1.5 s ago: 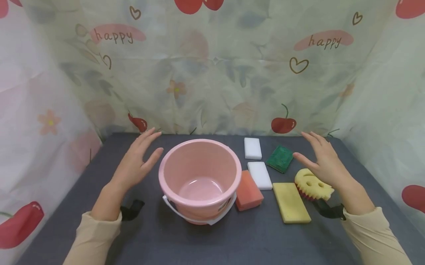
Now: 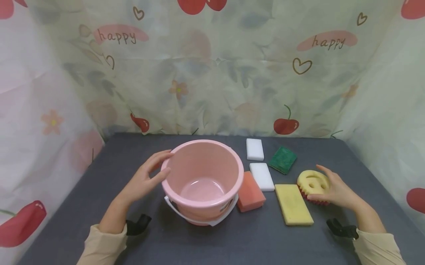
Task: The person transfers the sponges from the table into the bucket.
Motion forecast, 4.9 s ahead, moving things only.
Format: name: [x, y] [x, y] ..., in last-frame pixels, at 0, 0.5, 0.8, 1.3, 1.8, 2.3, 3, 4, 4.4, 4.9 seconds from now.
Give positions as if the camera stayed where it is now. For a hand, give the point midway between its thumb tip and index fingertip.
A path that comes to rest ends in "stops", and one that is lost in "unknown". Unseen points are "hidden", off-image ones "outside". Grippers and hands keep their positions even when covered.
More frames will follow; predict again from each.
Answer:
yellow smiley-face sponge: [315, 186] [314, 186] [314, 185] [314, 182] [312, 179] [310, 175] [303, 168] [290, 159] [286, 157] [277, 153]
right hand: [308, 179] [308, 180] [308, 178] [309, 175] [308, 172] [306, 168] [299, 163] [286, 156] [281, 153] [274, 150]

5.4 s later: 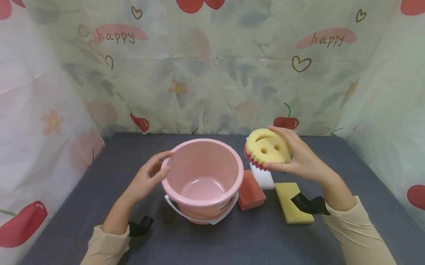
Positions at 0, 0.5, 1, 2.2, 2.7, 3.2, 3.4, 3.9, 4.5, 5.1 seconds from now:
yellow smiley-face sponge: [268, 149] [256, 147] [239, 150] [216, 163] [213, 167] [211, 169] [211, 170] [205, 187] stops
right hand: [265, 146] [253, 146] [237, 150] [215, 161] [212, 164] [210, 166] [210, 166] [208, 168] [212, 166] [234, 156]

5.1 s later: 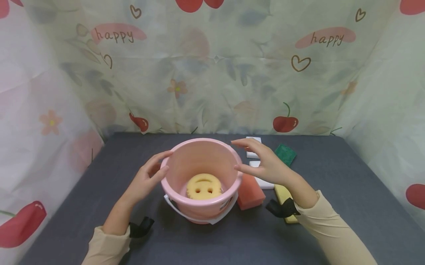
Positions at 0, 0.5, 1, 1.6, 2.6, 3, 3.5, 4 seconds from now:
orange rectangular sponge: [250, 191] [250, 191] [250, 191] [250, 191] [250, 191] [250, 188] [252, 184] [256, 176]
right hand: [233, 156] [250, 154] [248, 166] [245, 179] [245, 183] [247, 180] [250, 175] [254, 170]

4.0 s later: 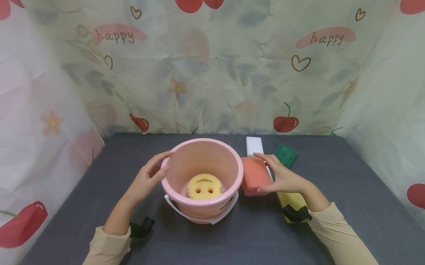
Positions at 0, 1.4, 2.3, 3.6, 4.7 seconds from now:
orange rectangular sponge: [256, 176] [262, 159] [258, 151] [240, 151] [221, 160]
right hand: [254, 170] [262, 155] [257, 150] [240, 153] [222, 159]

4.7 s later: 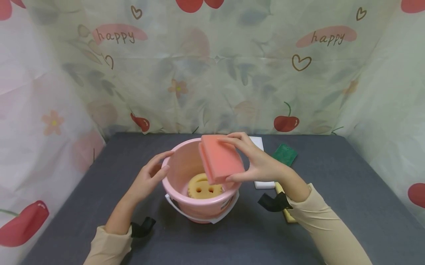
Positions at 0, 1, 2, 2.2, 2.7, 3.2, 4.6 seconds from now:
orange rectangular sponge: [221, 159] [219, 165] [213, 183] stops
right hand: [223, 159] [217, 163] [216, 165] [217, 165] [225, 160] [242, 150] [281, 141]

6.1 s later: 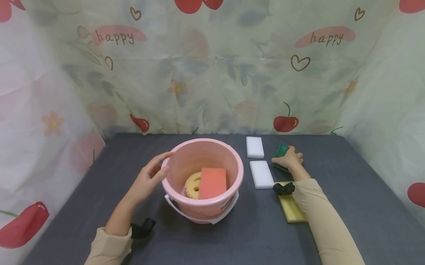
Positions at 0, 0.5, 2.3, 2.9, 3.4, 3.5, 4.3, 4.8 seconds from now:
green scouring sponge: [282, 155] [283, 155] [283, 140] [278, 137] [274, 135] [273, 135] [261, 136] [254, 139]
right hand: [280, 152] [280, 154] [283, 141] [278, 137] [273, 136] [272, 136] [263, 136] [256, 139]

